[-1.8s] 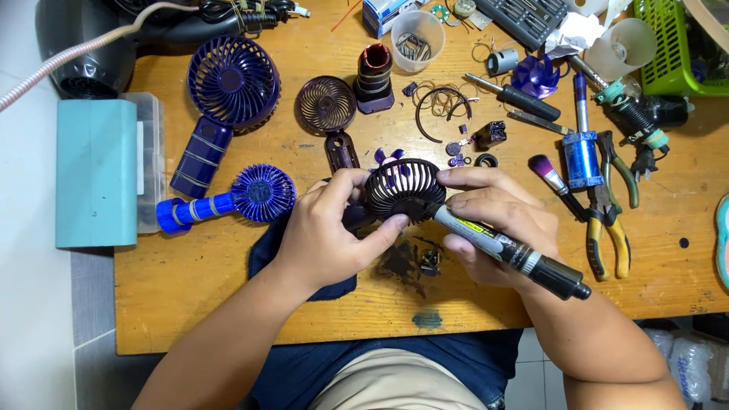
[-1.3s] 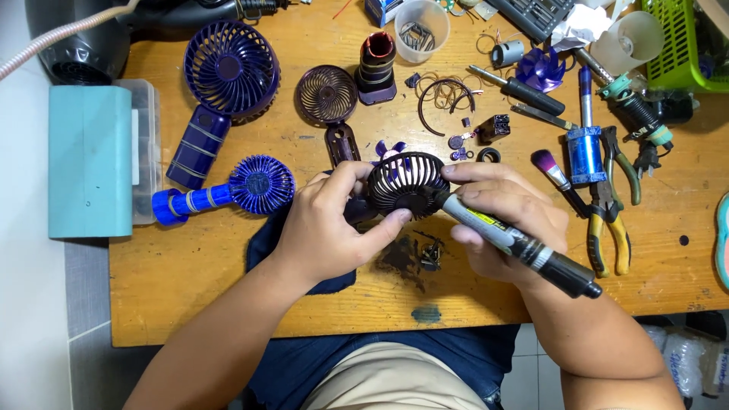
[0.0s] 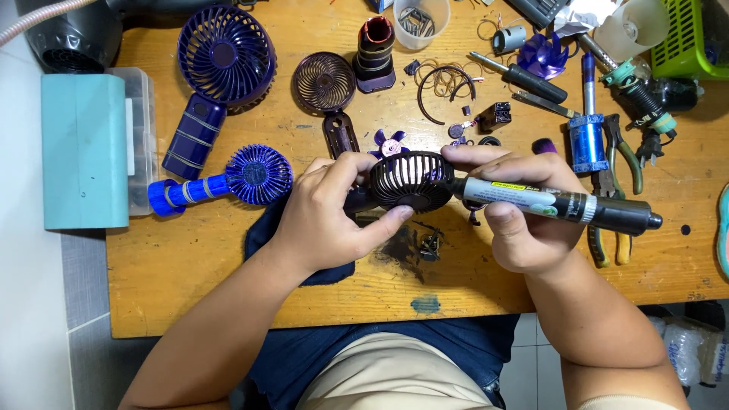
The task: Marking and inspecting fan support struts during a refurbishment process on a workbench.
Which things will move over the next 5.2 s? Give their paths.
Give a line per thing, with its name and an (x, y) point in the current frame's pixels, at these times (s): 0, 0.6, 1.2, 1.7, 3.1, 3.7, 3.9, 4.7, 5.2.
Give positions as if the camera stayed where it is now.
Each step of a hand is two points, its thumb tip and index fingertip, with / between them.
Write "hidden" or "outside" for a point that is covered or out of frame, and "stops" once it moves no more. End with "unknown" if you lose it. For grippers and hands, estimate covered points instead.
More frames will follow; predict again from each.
black and grey marker pen: (552, 204) (551, 207) (552, 221) (550, 222) (548, 225) (551, 218) (552, 217) (566, 211) (559, 209)
left hand: (405, 212)/(375, 170) (405, 210)/(378, 167) (399, 209)/(379, 162) (397, 208)/(381, 163) (389, 200)/(380, 161) (383, 200)/(380, 161) (384, 200)/(381, 162) (394, 200)/(385, 162) (398, 207)/(380, 157)
right hand: (495, 205)/(488, 177) (491, 212)/(485, 176) (492, 224)/(484, 189) (488, 222)/(482, 186) (486, 226)/(482, 192) (492, 219)/(485, 184) (492, 220)/(488, 183) (519, 214)/(505, 181) (503, 211)/(497, 176)

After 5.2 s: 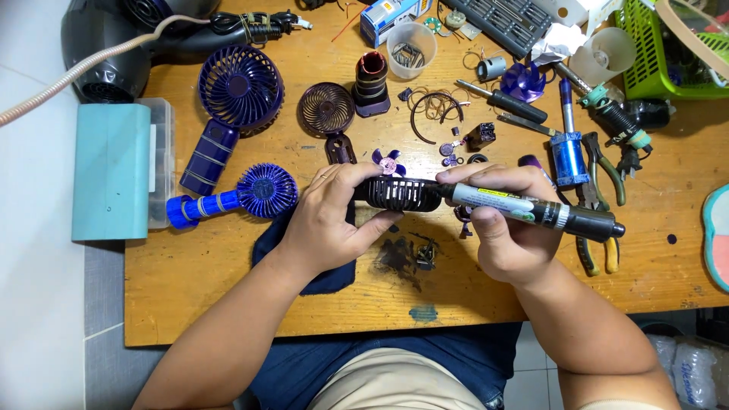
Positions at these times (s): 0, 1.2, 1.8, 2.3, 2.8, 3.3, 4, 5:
black and grey marker pen: (530, 210) (526, 216) (524, 219) (515, 229) (511, 225) (500, 228) (490, 227) (512, 205)
left hand: (393, 216)/(375, 170) (394, 217)/(375, 173) (394, 214)/(373, 170) (395, 213)/(370, 166) (395, 213)/(370, 165) (396, 213)/(370, 164) (391, 208)/(369, 162) (388, 198)/(380, 170)
right hand: (481, 213)/(477, 183) (474, 220)/(469, 191) (477, 221)/(471, 192) (462, 229)/(459, 195) (460, 225)/(458, 192) (451, 225)/(451, 193) (438, 226)/(441, 194) (462, 202)/(457, 177)

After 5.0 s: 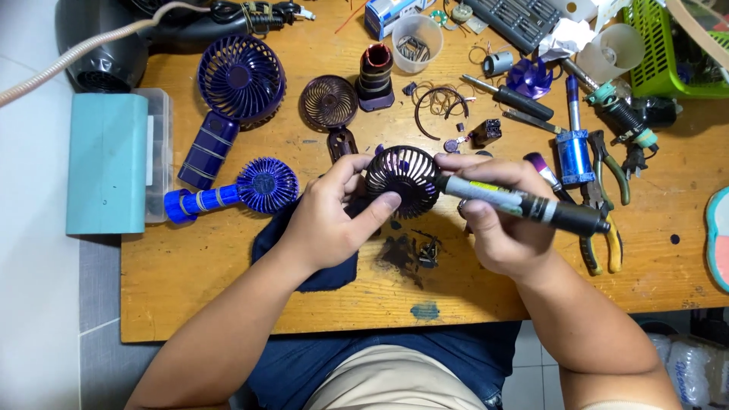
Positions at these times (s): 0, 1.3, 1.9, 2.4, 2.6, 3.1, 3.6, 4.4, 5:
black and grey marker pen: (521, 204) (501, 216) (498, 222) (521, 209) (528, 205) (530, 210) (525, 217) (535, 216) (522, 232)
left hand: (392, 195)/(384, 166) (397, 197)/(382, 173) (396, 198)/(381, 173) (398, 201)/(383, 174) (397, 204)/(383, 176) (396, 204)/(386, 168) (397, 206)/(388, 170) (398, 214)/(385, 162) (395, 213)/(385, 163)
right hand: (469, 200)/(464, 174) (444, 211)/(453, 183) (443, 214)/(451, 187) (466, 205)/(468, 176) (475, 204)/(473, 177) (474, 210)/(472, 181) (465, 214)/(469, 187) (487, 217)/(478, 192) (470, 231)/(467, 198)

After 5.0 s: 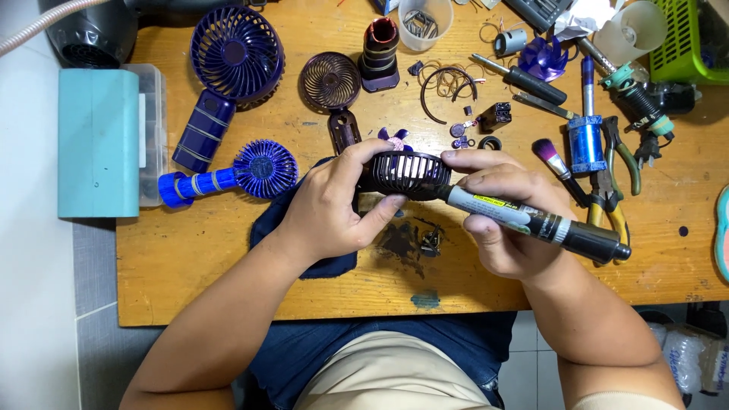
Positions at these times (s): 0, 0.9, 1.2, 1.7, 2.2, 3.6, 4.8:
black and grey marker pen: (532, 222) (542, 220) (543, 218) (543, 213) (556, 206) (550, 201) (545, 212)
right hand: (477, 219)/(474, 184) (482, 221)/(476, 184) (483, 220)/(479, 184) (485, 210)/(483, 178) (502, 205)/(498, 175) (494, 205)/(490, 172) (493, 216)/(486, 182)

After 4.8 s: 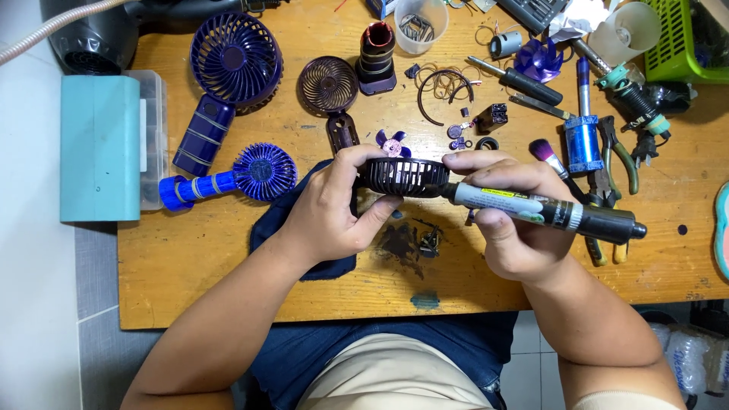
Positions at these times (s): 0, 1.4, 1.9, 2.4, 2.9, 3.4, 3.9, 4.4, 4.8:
black and grey marker pen: (540, 210) (523, 220) (517, 216) (506, 226) (506, 228) (507, 226) (514, 214) (500, 216) (505, 219)
right hand: (489, 214)/(481, 181) (469, 217)/(468, 179) (465, 214)/(465, 178) (452, 223)/(456, 185) (447, 224)/(453, 187) (447, 223)/(454, 185) (461, 213)/(460, 176) (444, 213)/(449, 178) (449, 215)/(453, 180)

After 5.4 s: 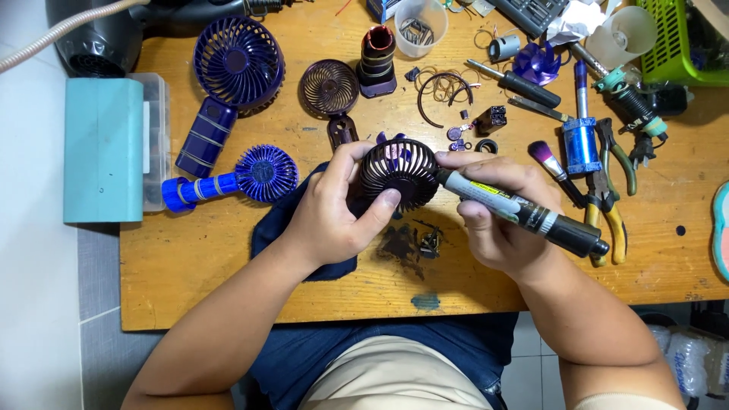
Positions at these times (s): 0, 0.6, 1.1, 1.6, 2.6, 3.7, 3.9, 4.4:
black and grey marker pen: (519, 211) (531, 202) (529, 205) (543, 199) (535, 211) (541, 217) stops
right hand: (466, 209)/(466, 175) (479, 203)/(475, 175) (479, 203)/(475, 176) (496, 199)/(489, 171) (480, 209)/(477, 180) (487, 219)/(483, 186) stops

